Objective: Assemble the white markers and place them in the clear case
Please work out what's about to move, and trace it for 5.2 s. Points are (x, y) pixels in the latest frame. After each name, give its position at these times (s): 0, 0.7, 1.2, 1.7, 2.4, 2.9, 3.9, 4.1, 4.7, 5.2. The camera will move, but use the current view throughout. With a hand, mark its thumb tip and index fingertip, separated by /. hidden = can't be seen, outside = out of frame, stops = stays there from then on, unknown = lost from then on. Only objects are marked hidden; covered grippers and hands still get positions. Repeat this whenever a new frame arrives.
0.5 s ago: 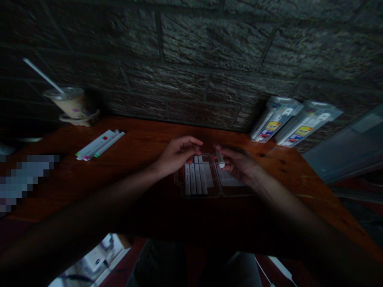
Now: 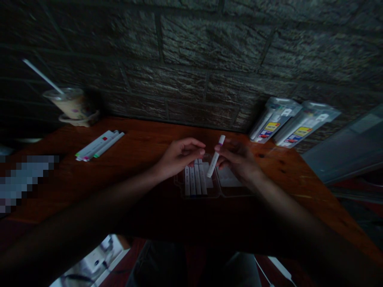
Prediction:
white marker with purple band and cap end: (216, 156) (219, 150) (216, 153) (220, 149) (214, 161) (217, 147) (209, 166) stops
left hand: (205, 153)/(206, 149) (214, 171)/(212, 165) (212, 162)/(212, 165) (211, 164)/(214, 166) (209, 164)/(211, 163) (208, 162)/(210, 159) (208, 163)/(206, 162) stops
right hand: (214, 147)/(217, 144) (216, 148)/(215, 150) (217, 147)/(213, 145) (212, 152)/(212, 149) (208, 167)/(208, 160) (215, 150)/(215, 152) (206, 169)/(203, 160) stops

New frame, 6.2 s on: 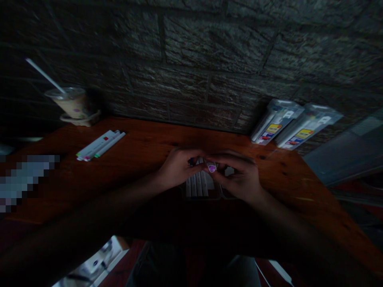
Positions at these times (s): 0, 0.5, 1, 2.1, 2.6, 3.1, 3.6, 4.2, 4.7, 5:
white marker with purple band and cap end: (211, 167) (211, 166) (211, 167) (211, 167) (220, 151) (220, 148) (204, 144) (211, 168) stops
left hand: (206, 164)/(208, 163) (206, 164)/(208, 163) (207, 164)/(208, 163) (207, 164)/(208, 163) (210, 165)/(210, 162) (209, 160)/(209, 158) (201, 149)/(201, 143) (212, 171)/(217, 163) stops
right hand: (209, 169)/(205, 160) (209, 169)/(205, 162) (208, 169)/(205, 162) (208, 169)/(205, 163) (213, 159)/(216, 154) (222, 145)/(222, 152) (217, 151)/(216, 151) (211, 163)/(205, 160) (210, 165)/(202, 163) (209, 166)/(202, 163)

